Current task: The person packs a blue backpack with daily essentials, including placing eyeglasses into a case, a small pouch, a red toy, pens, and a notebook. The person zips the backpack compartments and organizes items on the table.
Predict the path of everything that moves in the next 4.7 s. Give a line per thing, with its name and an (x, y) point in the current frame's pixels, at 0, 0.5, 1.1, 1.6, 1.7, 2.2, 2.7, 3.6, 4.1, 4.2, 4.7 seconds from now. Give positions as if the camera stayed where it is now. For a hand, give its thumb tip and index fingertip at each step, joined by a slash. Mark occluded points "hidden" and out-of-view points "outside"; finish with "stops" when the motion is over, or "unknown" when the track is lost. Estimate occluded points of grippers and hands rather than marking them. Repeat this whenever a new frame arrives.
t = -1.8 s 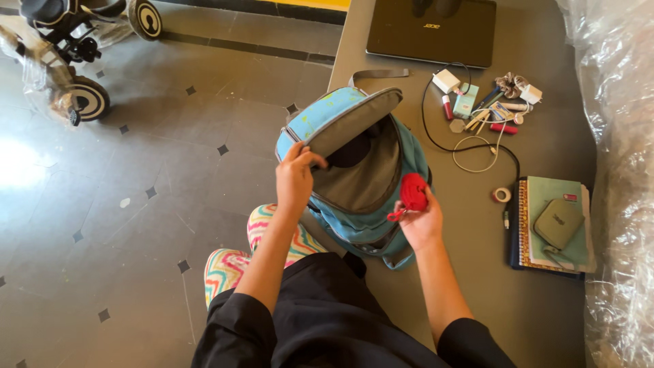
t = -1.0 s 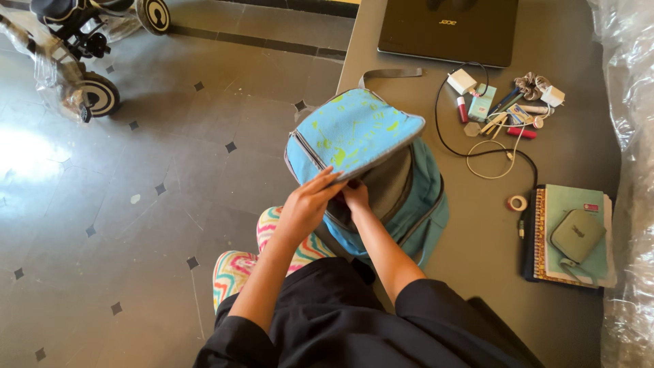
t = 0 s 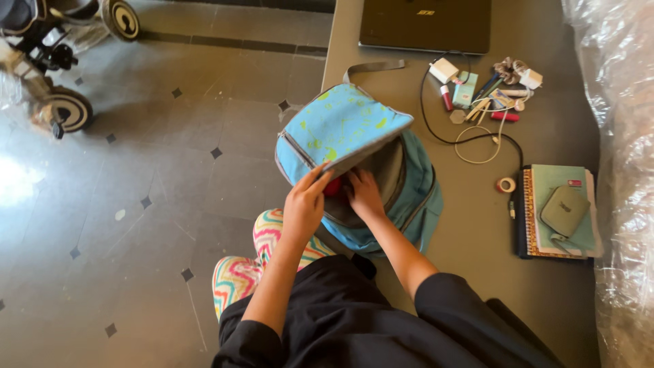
blue backpack: (358, 166) (360, 174) (363, 170) (368, 158) (369, 156) (372, 154) (380, 160) (373, 160) stops
left hand: (318, 192)/(331, 171) (349, 227)/(365, 214) (314, 208)/(295, 193) (328, 195)/(315, 188) (328, 193)/(318, 186) (324, 193)/(322, 187) (323, 186)/(322, 194) stops
right hand: (347, 187)/(349, 170) (406, 233)/(410, 216) (381, 247)/(376, 241) (350, 227)/(345, 217) (346, 219)/(342, 208) (332, 188)/(331, 193) (333, 199)/(330, 203) (344, 213)/(344, 217) (358, 222)/(356, 225) (365, 225)/(363, 227) (394, 231)/(392, 233)

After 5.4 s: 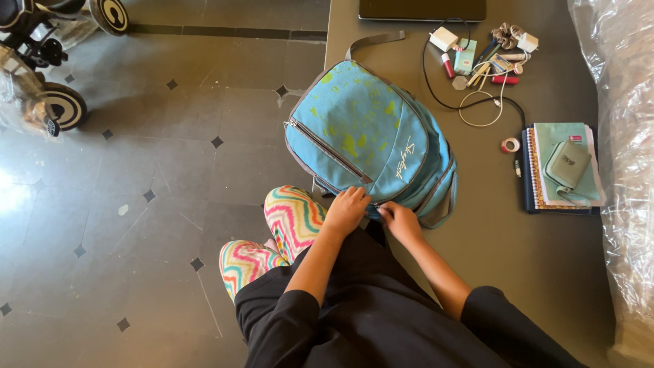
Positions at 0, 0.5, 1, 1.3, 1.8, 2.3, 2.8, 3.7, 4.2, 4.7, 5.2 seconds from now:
blue backpack: (370, 143) (374, 147) (377, 148) (373, 147) (373, 154) (368, 157) (366, 159) (365, 165) (363, 168) (363, 173) (375, 175)
left hand: (366, 212)/(369, 201) (370, 211)/(373, 204) (369, 215)/(375, 206) (371, 217)/(376, 209) (421, 206)/(407, 192) (417, 197)/(414, 199) (415, 206)/(412, 205) (432, 162)/(417, 167) (427, 168)/(418, 174) (436, 184)/(427, 180) (385, 254)/(398, 211)
right hand: (379, 210)/(380, 209) (393, 208)/(396, 206) (437, 185)/(441, 186) (442, 161)/(445, 161) (441, 183)/(439, 178) (440, 177)/(445, 175) (433, 139)/(440, 135) (427, 143)/(430, 139) (411, 128)/(415, 123) (402, 116)/(406, 105) (449, 230)/(466, 226)

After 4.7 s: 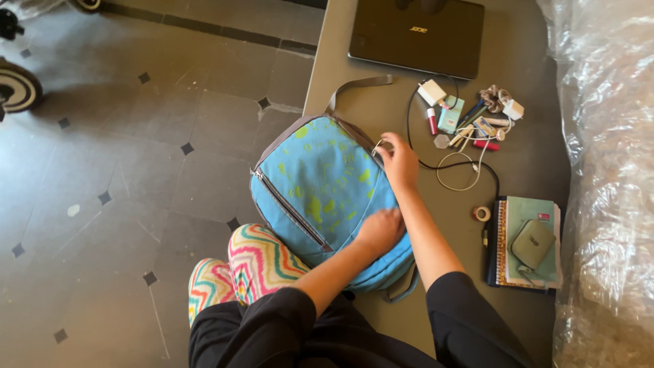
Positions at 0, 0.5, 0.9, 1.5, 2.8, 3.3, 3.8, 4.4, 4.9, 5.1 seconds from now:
blue backpack: (331, 200) (344, 204) (348, 199) (352, 208) (389, 171) (375, 193) (383, 188) (383, 188) (390, 192) (392, 197)
small green zip pouch: (532, 243) (532, 243) (532, 243) (532, 243) (532, 243) (532, 243) (538, 243) (446, 293) (453, 308) (453, 308)
left hand: (403, 223)/(396, 217) (341, 288)/(361, 245) (349, 286)/(367, 244) (361, 282)/(377, 259) (348, 215)/(366, 175) (327, 226)/(349, 203) (330, 243)/(343, 209) (329, 240)/(342, 215) (347, 243)/(351, 213) (354, 219)/(367, 193)
right hand: (379, 148)/(385, 137) (411, 271)/(429, 266) (379, 261)/(387, 259) (427, 253)/(454, 253) (412, 208)/(424, 188) (448, 242)/(466, 232) (503, 244)/(538, 256) (422, 301)/(453, 300) (370, 249)/(374, 238) (349, 255)/(352, 242)

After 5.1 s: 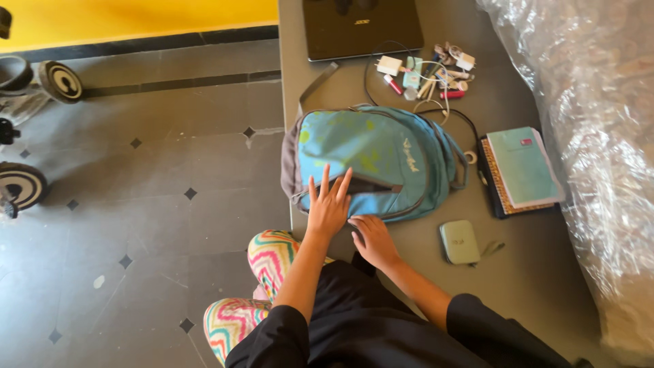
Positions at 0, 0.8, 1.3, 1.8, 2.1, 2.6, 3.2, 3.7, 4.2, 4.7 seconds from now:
small green zip pouch: (460, 242) (460, 242) (400, 215) (242, 212) (156, 241) (85, 276) (87, 278) (113, 283) (164, 322) (154, 311)
left hand: (346, 199)/(348, 170) (333, 204)/(333, 187) (362, 226)/(360, 213) (251, 214)/(261, 197) (187, 238)/(179, 218) (131, 260)/(111, 240) (156, 263)/(130, 238) (164, 271)/(144, 245) (212, 307)/(207, 258) (236, 277)/(184, 240)
right hand: (354, 232)/(352, 219) (416, 227)/(425, 211) (423, 218)/(405, 220) (295, 239)/(289, 215) (238, 248)/(233, 224) (218, 260)/(202, 218) (205, 260)/(216, 280) (232, 256)/(231, 243) (227, 243)/(226, 236) (213, 260)/(220, 243)

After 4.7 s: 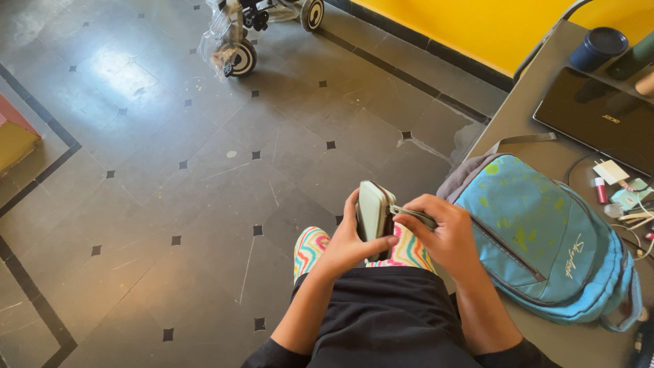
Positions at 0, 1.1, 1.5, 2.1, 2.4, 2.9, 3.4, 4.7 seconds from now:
small green zip pouch: (375, 218) (389, 222) (398, 218) (405, 226) (421, 219) (421, 210) (427, 204) (366, 202)
small round grey container: (613, 211) (613, 211) (613, 211) (613, 211) (599, 217) (615, 217) (512, 201) hidden
left hand: (390, 241)/(360, 189) (381, 230)/(382, 201) (368, 223)/(387, 217) (389, 228)/(393, 229) (403, 223)/(407, 224) (410, 228)/(405, 218) (420, 212)/(406, 190) (369, 225)/(359, 195)
right hand: (396, 217)/(406, 210) (401, 225)/(411, 202) (425, 218)/(427, 202) (546, 239)/(548, 238) (570, 230)/(581, 224) (578, 228)/(600, 229) (473, 238)/(467, 226) (370, 226)/(368, 210)

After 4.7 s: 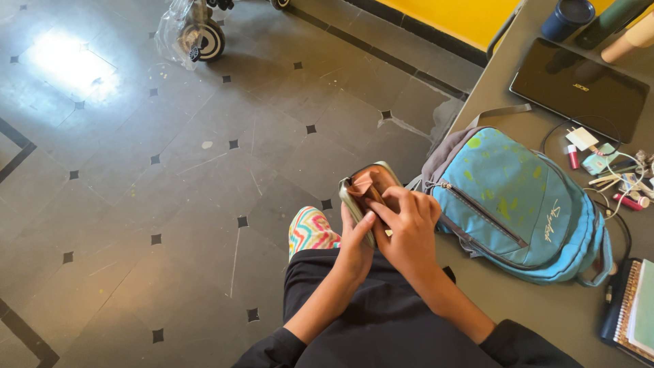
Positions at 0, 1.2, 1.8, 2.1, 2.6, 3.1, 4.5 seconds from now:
small green zip pouch: (370, 194) (357, 234) (365, 253) (360, 233) (346, 212) (336, 193) (426, 213)
left hand: (371, 215)/(356, 185) (345, 222)/(361, 213) (364, 254)/(374, 232) (362, 226)/(367, 211) (342, 198)/(352, 195) (323, 178)/(336, 174) (426, 213)/(416, 198)
right hand: (373, 217)/(371, 201) (390, 193)/(363, 202) (377, 197)/(379, 194) (389, 194)/(390, 178) (374, 224)/(374, 209) (355, 245)/(358, 232) (468, 230)/(452, 215)

